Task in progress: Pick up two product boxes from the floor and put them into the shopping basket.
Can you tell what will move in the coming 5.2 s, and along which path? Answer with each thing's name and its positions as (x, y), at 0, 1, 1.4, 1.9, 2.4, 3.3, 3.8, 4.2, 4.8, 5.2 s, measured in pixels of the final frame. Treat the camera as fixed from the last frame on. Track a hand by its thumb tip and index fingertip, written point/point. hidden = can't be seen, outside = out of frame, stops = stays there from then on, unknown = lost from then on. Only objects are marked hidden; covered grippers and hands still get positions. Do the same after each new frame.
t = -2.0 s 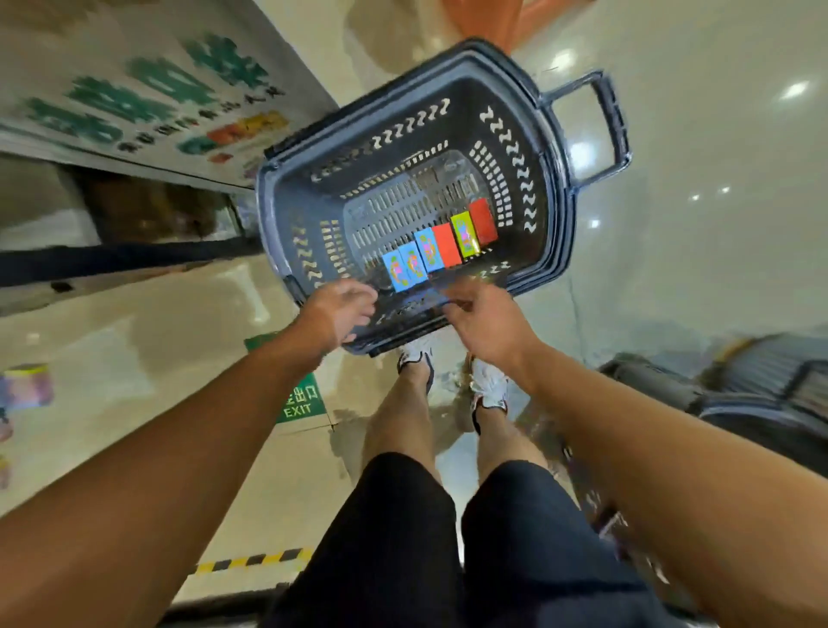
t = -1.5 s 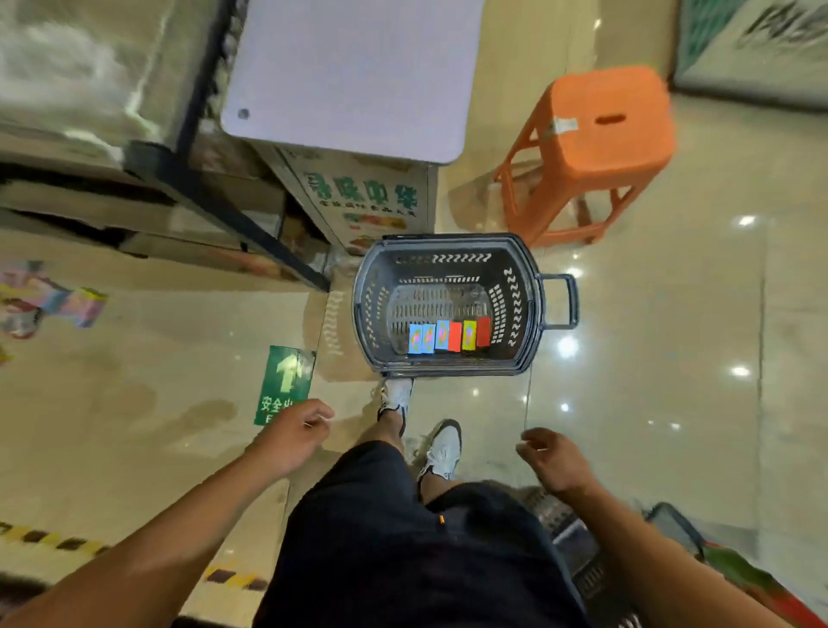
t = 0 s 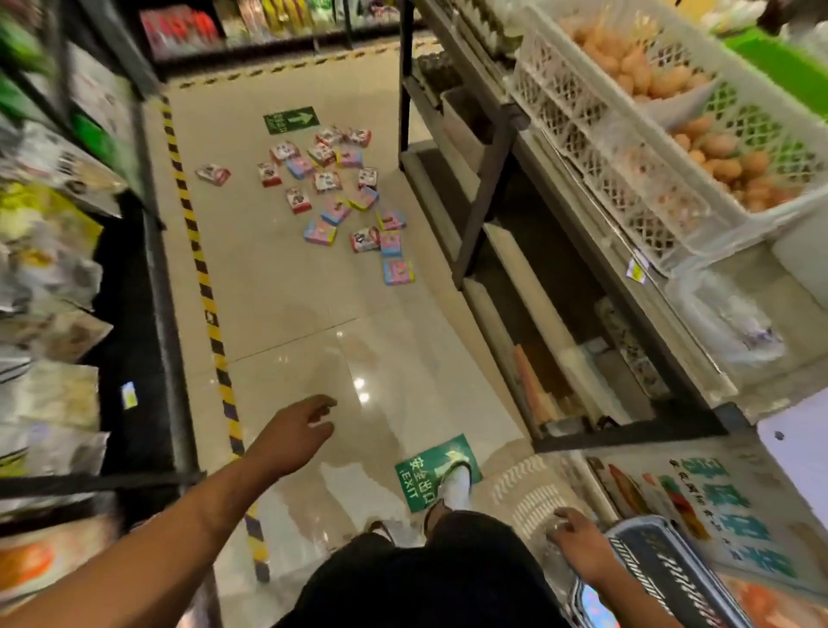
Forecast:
red and white toy box: (213, 174) (213, 174) (213, 174) (213, 174) (213, 174) (218, 175) (204, 128) (184, 44) outside outside
red and white toy box: (269, 174) (269, 174) (269, 174) (269, 174) (269, 174) (270, 170) (258, 128) (273, 72) (252, 4) (250, 4)
left hand: (330, 428)/(335, 406) (186, 305)/(189, 305) (118, 77)/(127, 84) (101, 124)/(100, 124) (113, 47)/(117, 53) (203, 175)/(218, 164) (205, 119)/(207, 124) (183, 35)/(185, 43) outside outside
right hand: (549, 544)/(553, 528) (331, 199)/(357, 205) (312, 165)/(321, 166) (231, 18)/(225, 22) (213, 60)/(225, 66) (256, 176)/(276, 162) (242, 115)/(266, 127) (264, 55)/(280, 70) outside outside

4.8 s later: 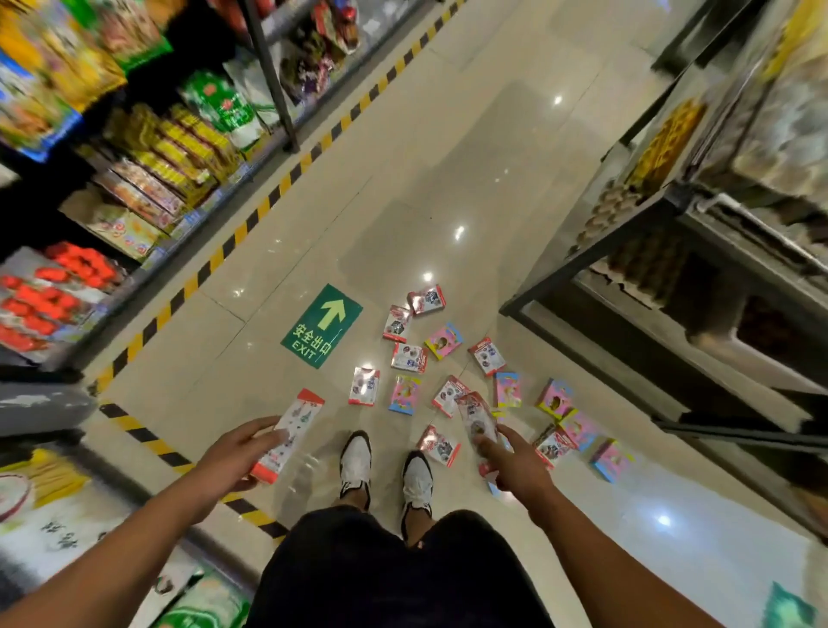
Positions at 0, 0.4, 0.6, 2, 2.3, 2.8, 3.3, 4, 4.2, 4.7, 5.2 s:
red and white toy box: (288, 435) (288, 424) (352, 401) outside outside outside outside outside outside outside outside
red and white toy box: (479, 427) (534, 470) (567, 556) outside outside outside outside outside outside outside outside
left hand: (283, 433)/(287, 424) (291, 428)/(286, 412) (359, 406)/(350, 381) outside outside outside outside outside outside outside outside
right hand: (481, 441)/(487, 431) (536, 477)/(543, 466) (564, 572)/(578, 567) outside unknown

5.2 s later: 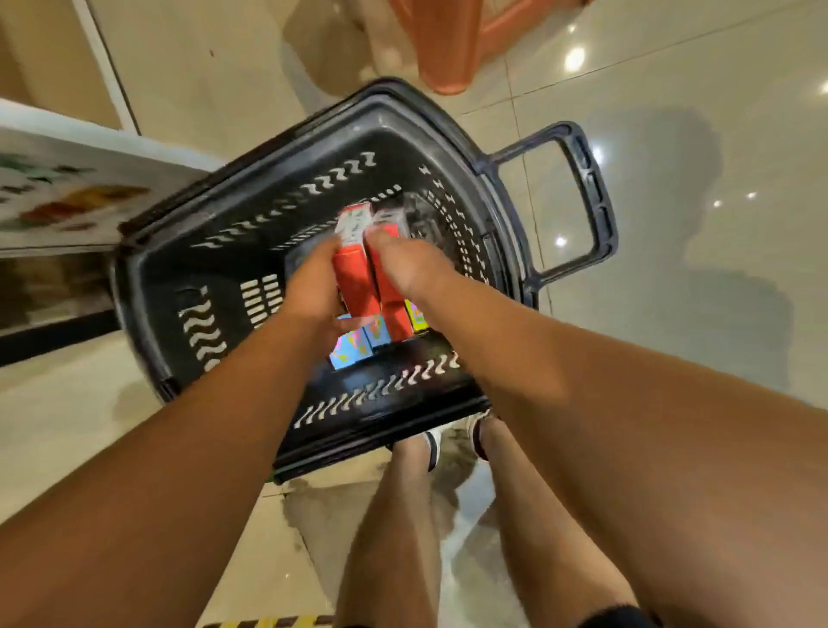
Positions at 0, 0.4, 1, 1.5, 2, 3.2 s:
red and white toy box: (354, 259) (372, 244) (383, 255) (383, 255) (383, 255) hidden
red and white toy box: (391, 265) (389, 220) (413, 248) (413, 248) (413, 248) hidden
left hand: (348, 242)/(372, 265) (366, 212)/(387, 236) (314, 303)/(336, 311) outside outside outside
right hand: (366, 228)/(378, 258) (387, 241)/(395, 248) (415, 351)/(401, 328) outside unknown

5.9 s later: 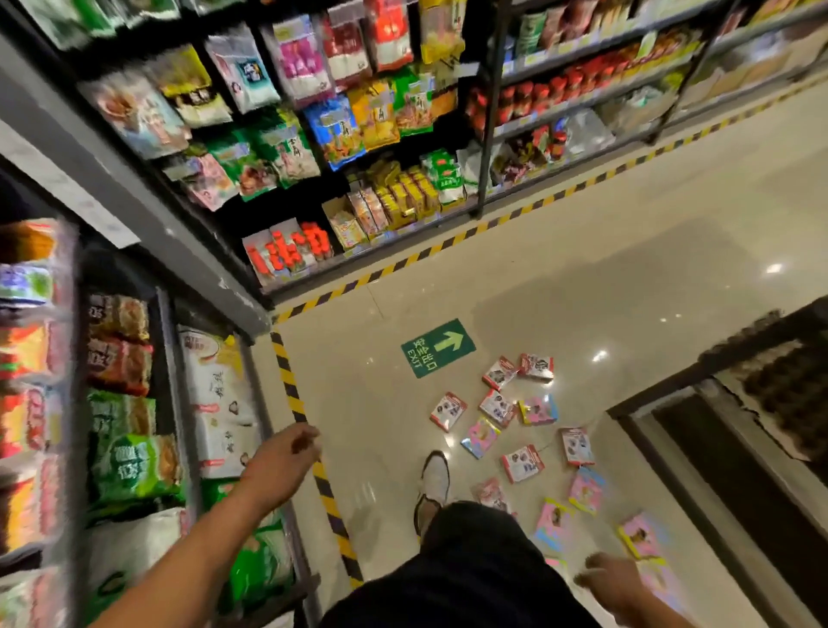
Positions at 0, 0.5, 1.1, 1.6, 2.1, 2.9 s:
right hand: (564, 585)/(582, 586) (523, 327)/(529, 322) (459, 381)/(470, 395) (449, 382)/(467, 404) (439, 382)/(457, 405) (446, 395)/(462, 422)

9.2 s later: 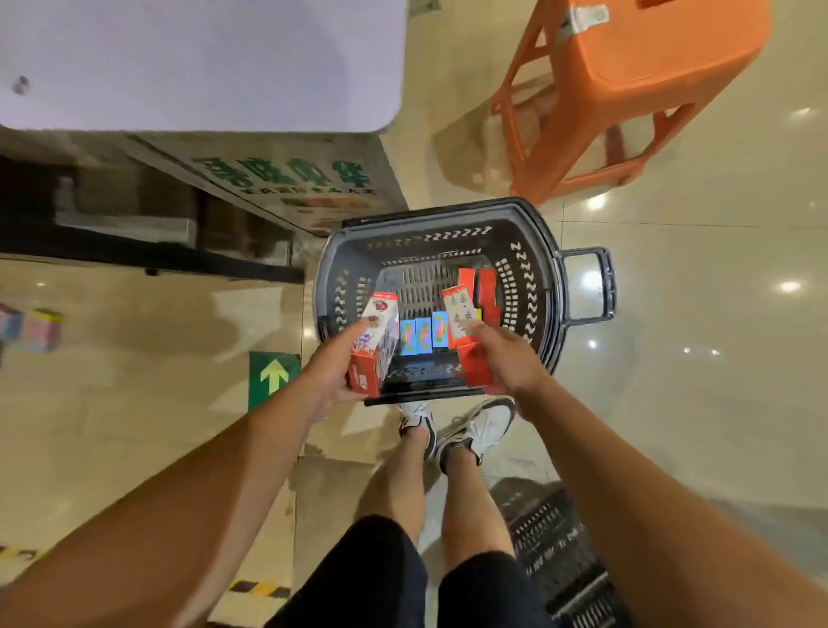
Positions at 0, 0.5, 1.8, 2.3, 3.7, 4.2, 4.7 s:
red and white toy box: (374, 342) (415, 292) (427, 297) (427, 297) hidden hidden hidden
red and white toy box: (464, 330) (437, 296) (448, 288) (448, 288) hidden hidden hidden
left hand: (372, 323)/(376, 341) (415, 278)/(422, 294) (396, 387)/(403, 390) outside outside unknown
right hand: (468, 320)/(464, 346) (444, 286)/(440, 304) (515, 434)/(525, 406) (617, 543)/(618, 518) unknown

